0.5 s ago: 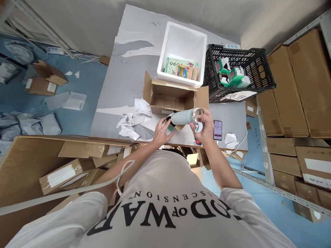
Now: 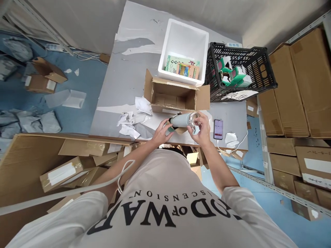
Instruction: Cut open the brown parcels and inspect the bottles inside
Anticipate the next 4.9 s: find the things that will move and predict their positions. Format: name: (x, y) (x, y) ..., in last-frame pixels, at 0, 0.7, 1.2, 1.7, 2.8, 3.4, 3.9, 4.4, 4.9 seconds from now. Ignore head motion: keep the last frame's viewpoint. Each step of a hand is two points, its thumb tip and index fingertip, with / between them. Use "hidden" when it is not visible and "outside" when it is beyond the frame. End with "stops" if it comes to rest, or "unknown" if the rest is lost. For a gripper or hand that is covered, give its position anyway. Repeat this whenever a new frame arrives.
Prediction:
green and white bottle box: (172, 126) (175, 123) (177, 124) (176, 123) (261, 78) (254, 81) stops
larger brown parcel with white labels: (174, 96) (174, 96) (174, 96) (174, 96) (174, 96) (174, 97) (176, 115) (174, 119) (177, 119)
left hand: (173, 133)/(173, 125) (172, 131)/(172, 121) (174, 130)/(172, 117) (174, 123)/(169, 113) (161, 131)/(159, 130) (152, 115)/(148, 109) (155, 115)/(153, 112) (150, 119)/(152, 118) (152, 125)/(152, 124)
right hand: (188, 127)/(194, 119) (176, 132)/(176, 126) (180, 128)/(180, 119) (176, 131)/(171, 122) (255, 79)/(267, 74) (224, 101)/(227, 97) (194, 120)/(194, 122) (195, 126)/(191, 125) (195, 129)/(194, 128)

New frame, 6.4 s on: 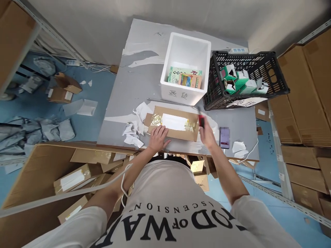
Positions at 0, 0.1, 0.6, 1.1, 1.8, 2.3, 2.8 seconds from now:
red and black utility knife: (201, 120) (176, 118) (170, 121) (201, 128) (167, 119) (175, 123) (204, 132)
right hand: (199, 128)/(201, 117) (182, 126)/(176, 117) (180, 122)/(167, 120) (214, 131)/(197, 126) (174, 122)/(162, 118) (182, 125)/(170, 122) (211, 135)/(197, 131)

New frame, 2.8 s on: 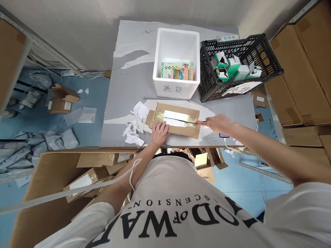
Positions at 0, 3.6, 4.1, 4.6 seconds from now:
larger brown parcel with white labels: (176, 120) (213, 193) (201, 177) hidden
red and black utility knife: (202, 123) (204, 131) stops
right hand: (208, 125)/(195, 122) (236, 212)/(222, 202) (223, 189)/(216, 184) (210, 132)/(208, 126)

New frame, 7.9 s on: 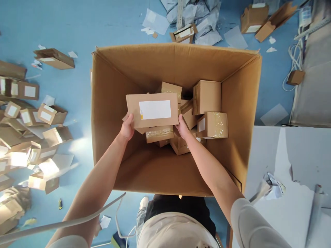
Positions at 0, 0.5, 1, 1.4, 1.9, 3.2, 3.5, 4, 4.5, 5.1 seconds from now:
smaller taped brown parcel: (153, 110) (212, 122) (213, 143) (296, 208) outside (268, 244) outside outside outside outside
left hand: (133, 113)/(139, 108) (189, 125)/(184, 111) (191, 170)/(189, 133) (223, 211)/(222, 181) outside unknown

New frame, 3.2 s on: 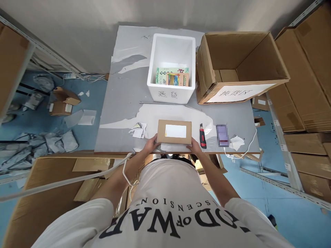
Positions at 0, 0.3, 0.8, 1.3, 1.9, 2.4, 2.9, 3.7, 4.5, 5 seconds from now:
right hand: (186, 147)/(187, 135) (187, 145)/(185, 138) (191, 136)/(189, 134) (195, 136)/(191, 134) (189, 139)/(186, 137) (190, 134)/(190, 142) (189, 146)/(190, 137) (190, 133)/(192, 138) (187, 142)/(188, 135) (188, 134)/(191, 138)

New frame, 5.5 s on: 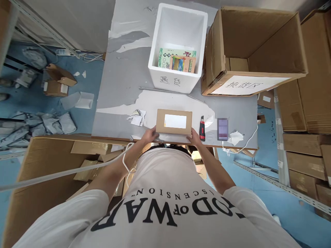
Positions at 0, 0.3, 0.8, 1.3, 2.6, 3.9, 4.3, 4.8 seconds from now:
red and black utility knife: (202, 129) (202, 129) (203, 124) (181, 117) (215, 124) (205, 140) (207, 136) (199, 126)
left hand: (160, 133)/(160, 128) (158, 125)/(158, 127) (164, 126)/(157, 122) (164, 133)/(171, 128) (167, 131)/(172, 126) (176, 132)/(179, 112) (174, 118)/(174, 103) (161, 117)/(162, 115)
right hand: (187, 135)/(188, 128) (190, 128)/(190, 128) (196, 128)/(200, 127) (184, 125)/(178, 115) (218, 131)/(214, 122) (202, 148)/(199, 139) (208, 138)/(205, 137) (199, 126)/(198, 127)

